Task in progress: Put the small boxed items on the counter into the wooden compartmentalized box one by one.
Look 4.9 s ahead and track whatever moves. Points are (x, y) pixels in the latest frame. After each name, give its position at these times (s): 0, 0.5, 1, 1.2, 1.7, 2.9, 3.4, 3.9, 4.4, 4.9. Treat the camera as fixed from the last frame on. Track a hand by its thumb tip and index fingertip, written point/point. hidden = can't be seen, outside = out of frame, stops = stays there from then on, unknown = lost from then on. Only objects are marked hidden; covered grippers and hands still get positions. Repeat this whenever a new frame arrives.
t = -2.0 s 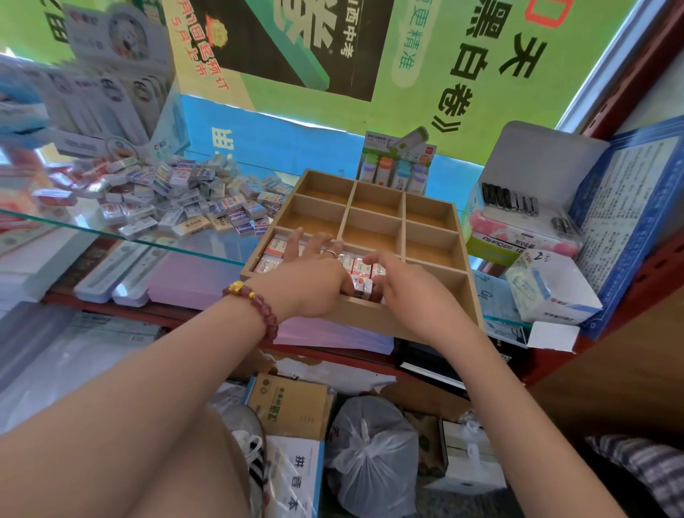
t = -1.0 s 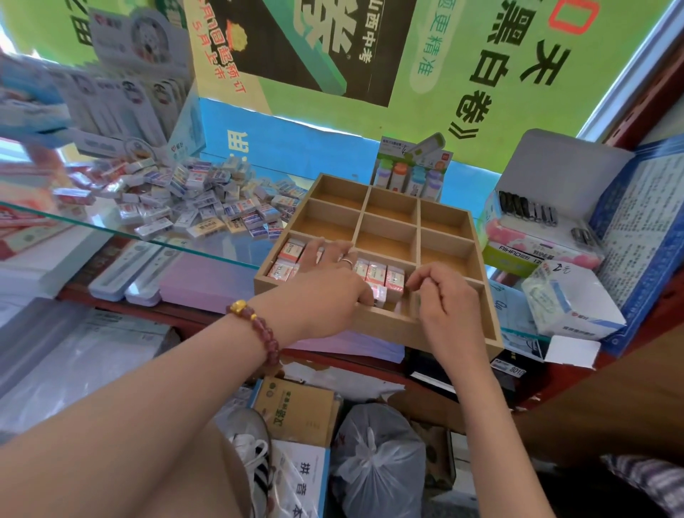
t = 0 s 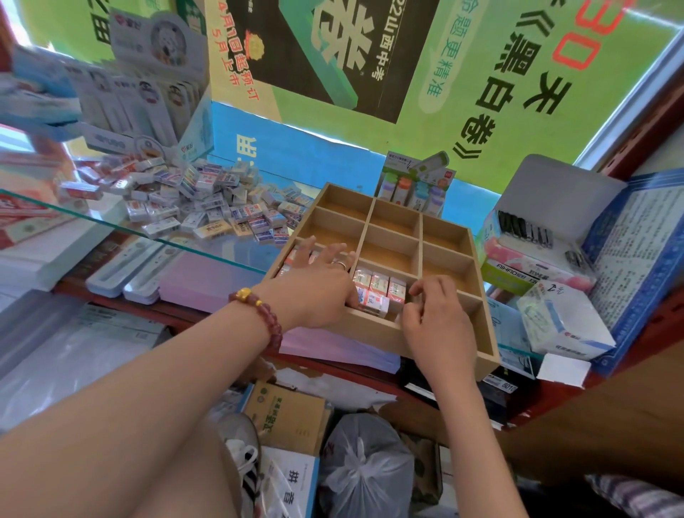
small white, red and blue boxed eraser: hidden hidden hidden (247, 215) (201, 226) (209, 227) (179, 232) (179, 232) (289, 252) (372, 280)
small white, red and blue boxed eraser: hidden hidden hidden hidden hidden (222, 253) (195, 248) (196, 250) (296, 254) (383, 277)
small white, red and blue boxed eraser: hidden hidden hidden hidden hidden hidden (256, 220) (254, 214) (367, 256) (433, 287)
left hand: (336, 294)/(366, 302) (290, 236)/(316, 252) (126, 278)/(156, 281) (137, 271)/(166, 273) (197, 230)/(202, 232) (212, 226)/(231, 233) (179, 226)/(191, 231) (177, 228)/(193, 230) (298, 273)/(297, 261) (380, 283)/(388, 274)
right hand: (413, 297)/(411, 291) (362, 257)/(346, 256) (261, 216)/(248, 193) (253, 213)/(246, 201) (187, 238)/(177, 204) (212, 263)/(232, 259) (237, 232)/(254, 218) (254, 227)/(266, 219) (360, 278)/(345, 248) (423, 296)/(421, 274)

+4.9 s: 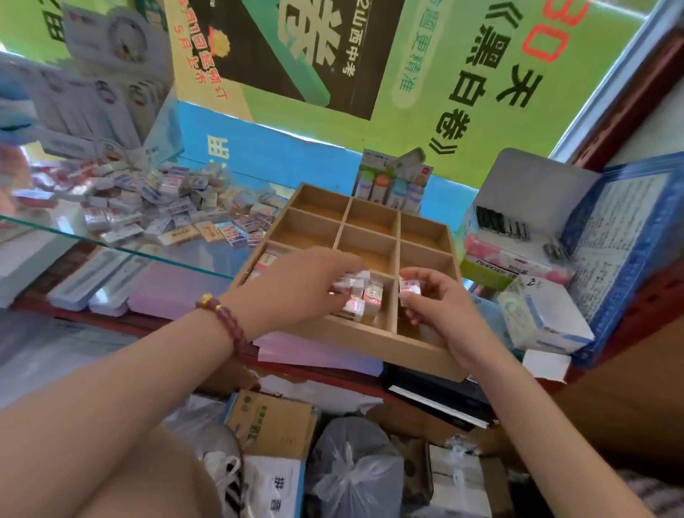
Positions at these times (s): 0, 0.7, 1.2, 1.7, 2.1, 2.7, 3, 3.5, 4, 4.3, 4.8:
small white, red and blue boxed eraser: (344, 284) (326, 282) (313, 271) (292, 272) (291, 267) (298, 252) (311, 307) (319, 307) (320, 303) (312, 301) (311, 303)
small white, red and blue boxed eraser: (356, 281) (337, 277) (321, 265) (300, 265) (298, 259) (361, 270) (364, 302) (365, 304) (356, 310) (352, 316) (347, 316)
small white, red and blue boxed eraser: (409, 288) (401, 288) (358, 284) (334, 299) (339, 303) (346, 303) stops
left hand: (352, 287)/(361, 277) (342, 291)/(344, 290) (321, 282)/(311, 277) (310, 284)/(303, 278) (311, 278)/(300, 257) (314, 263)/(333, 258) (301, 303)/(341, 304) (308, 304)/(338, 306) (307, 299)/(338, 306) (298, 299)/(335, 307) (302, 302)/(342, 292)
right hand: (400, 298)/(397, 275) (405, 276)/(396, 285) (364, 284)/(355, 265) (352, 310)/(334, 304) (365, 299)/(341, 291) (366, 275)/(369, 267) (375, 301)/(368, 289) (375, 308)/(366, 295) (365, 314)/(359, 303) (359, 317)/(351, 305) (362, 322)/(363, 316)

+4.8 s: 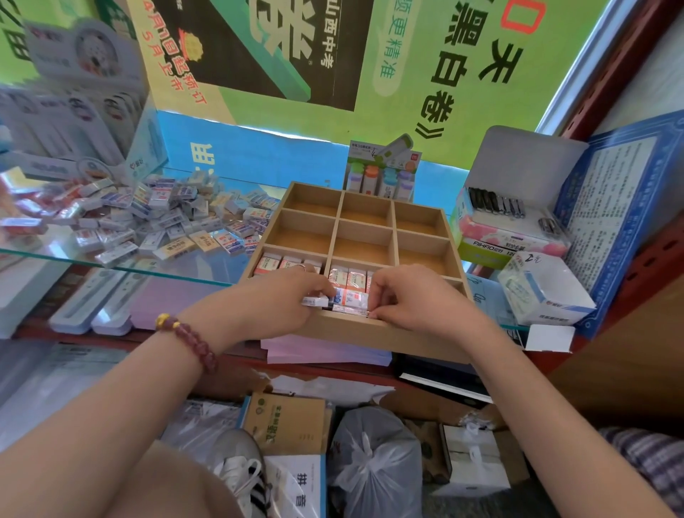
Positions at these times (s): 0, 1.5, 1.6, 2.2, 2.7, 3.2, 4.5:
small white, red and blue boxed eraser: (315, 302) (328, 316) (323, 316) (331, 315) (333, 316) (346, 238) (168, 269)
left hand: (306, 302)/(345, 288) (302, 314)/(348, 293) (298, 317)/(346, 295) (312, 313)/(344, 298) (317, 312)/(343, 293) (352, 236)/(347, 230) (171, 255)/(167, 230)
right hand: (367, 315)/(367, 309) (366, 327)/(348, 306) (353, 330)/(346, 308) (358, 328)/(354, 310) (365, 325)/(359, 293) (365, 306)/(367, 274) (237, 239)/(237, 224)

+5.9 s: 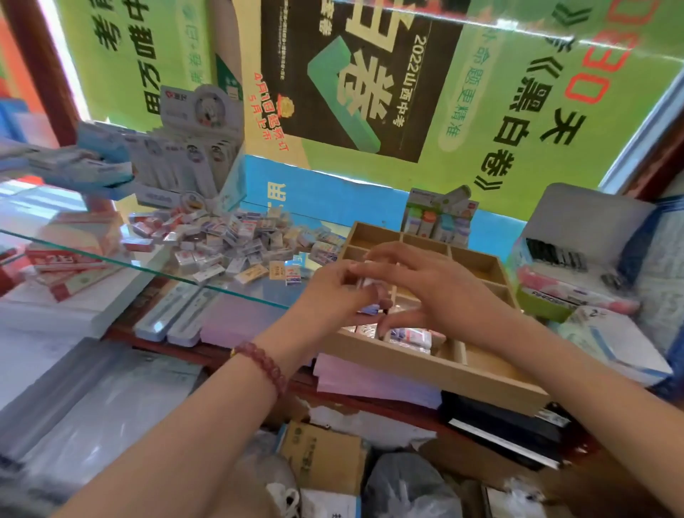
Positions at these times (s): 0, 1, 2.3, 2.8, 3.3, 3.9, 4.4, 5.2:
small white, red and blue boxed eraser: (370, 303) (478, 343) (476, 334) (482, 337) stops
small white, red and blue boxed eraser: (375, 286) (479, 341) (477, 332) stops
small white, red and blue boxed eraser: (293, 274) (293, 274) (293, 274) (293, 274) (293, 274) (295, 271) (291, 276) (500, 309)
left hand: (386, 287)/(383, 273) (441, 344)/(447, 329) (429, 326)/(438, 315) (362, 302)/(375, 293) (245, 292)/(266, 290) (233, 291)/(254, 291) (235, 284)/(255, 283) (427, 320)/(444, 323)
right hand: (371, 323)/(349, 266) (477, 343)/(477, 322) (469, 333)/(495, 333) (480, 267)/(482, 272) (312, 273)/(309, 257) (300, 283)/(293, 261) (277, 297)/(294, 281) (476, 311)/(500, 304)

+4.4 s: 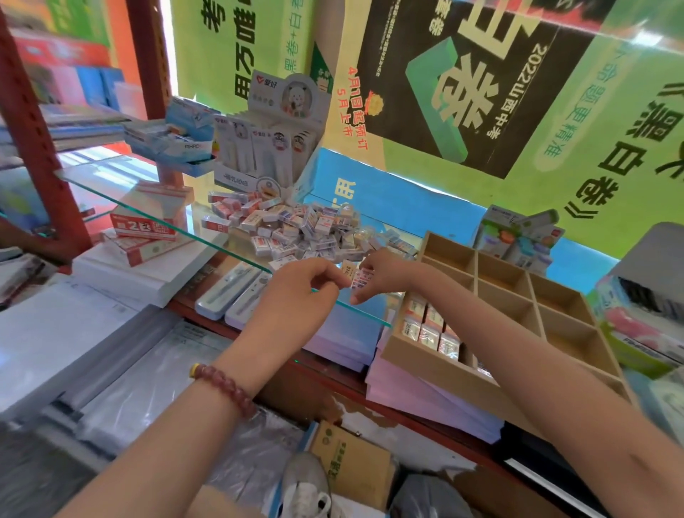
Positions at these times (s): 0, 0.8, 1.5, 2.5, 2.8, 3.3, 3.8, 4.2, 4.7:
small white, red and blue boxed eraser: (361, 279) (607, 354) hidden (574, 404) stops
small white, red and blue boxed eraser: hidden hidden hidden hidden hidden hidden (394, 260) (383, 254) (419, 276)
left hand: (327, 282)/(352, 285) (535, 354)/(552, 362) (580, 358)/(589, 363) (550, 349)/(569, 358) (556, 343)/(576, 357) (509, 318)/(521, 331) (343, 290)/(370, 300) (348, 279)/(374, 289) (361, 274)/(384, 282)
right hand: (346, 298)/(362, 283) (575, 351)/(603, 347) (652, 337)/(638, 364) (581, 382)/(603, 397) (620, 371)/(595, 373) (584, 318)/(583, 348) (394, 255)/(400, 243) (387, 259)/(393, 264) (381, 268)/(388, 265)

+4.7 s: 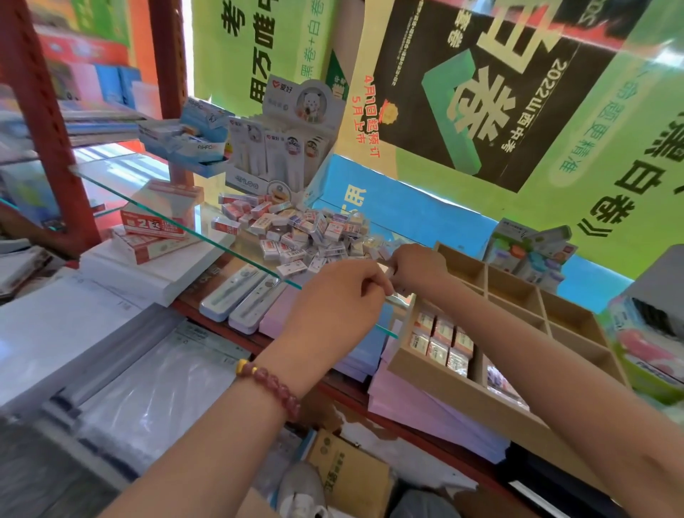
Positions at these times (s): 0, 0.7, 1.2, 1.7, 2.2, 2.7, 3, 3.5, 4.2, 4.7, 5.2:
small white, red and blue boxed eraser: (429, 288) (513, 343) (627, 418) (585, 417) (592, 421) (602, 428) hidden hidden hidden hidden hidden
small white, red and blue boxed eraser: (389, 271) (522, 321) (582, 343) (562, 343) (555, 347) (621, 405) (602, 427) (599, 416) (589, 417) stops
small white, red and blue boxed eraser: hidden hidden hidden hidden hidden hidden hidden hidden hidden (414, 239) (388, 258)
left hand: (372, 284)/(396, 294) (510, 342)/(516, 331) (562, 340)/(577, 329) (550, 343)/(561, 328) (545, 340)/(561, 331) (611, 402)/(617, 382) (595, 407)/(608, 383) (584, 372)/(595, 371) (424, 280)/(427, 274) (387, 285)/(386, 282) (375, 276)/(377, 281)
right hand: (389, 278)/(397, 275) (500, 318)/(517, 315) (646, 374)/(637, 395) (604, 379)/(619, 395) (626, 398)/(624, 393) (615, 422)/(616, 388) (600, 440)/(607, 412) (584, 411)/(621, 406) (434, 265)/(429, 254) (419, 240)/(421, 235) (385, 274)/(395, 262)

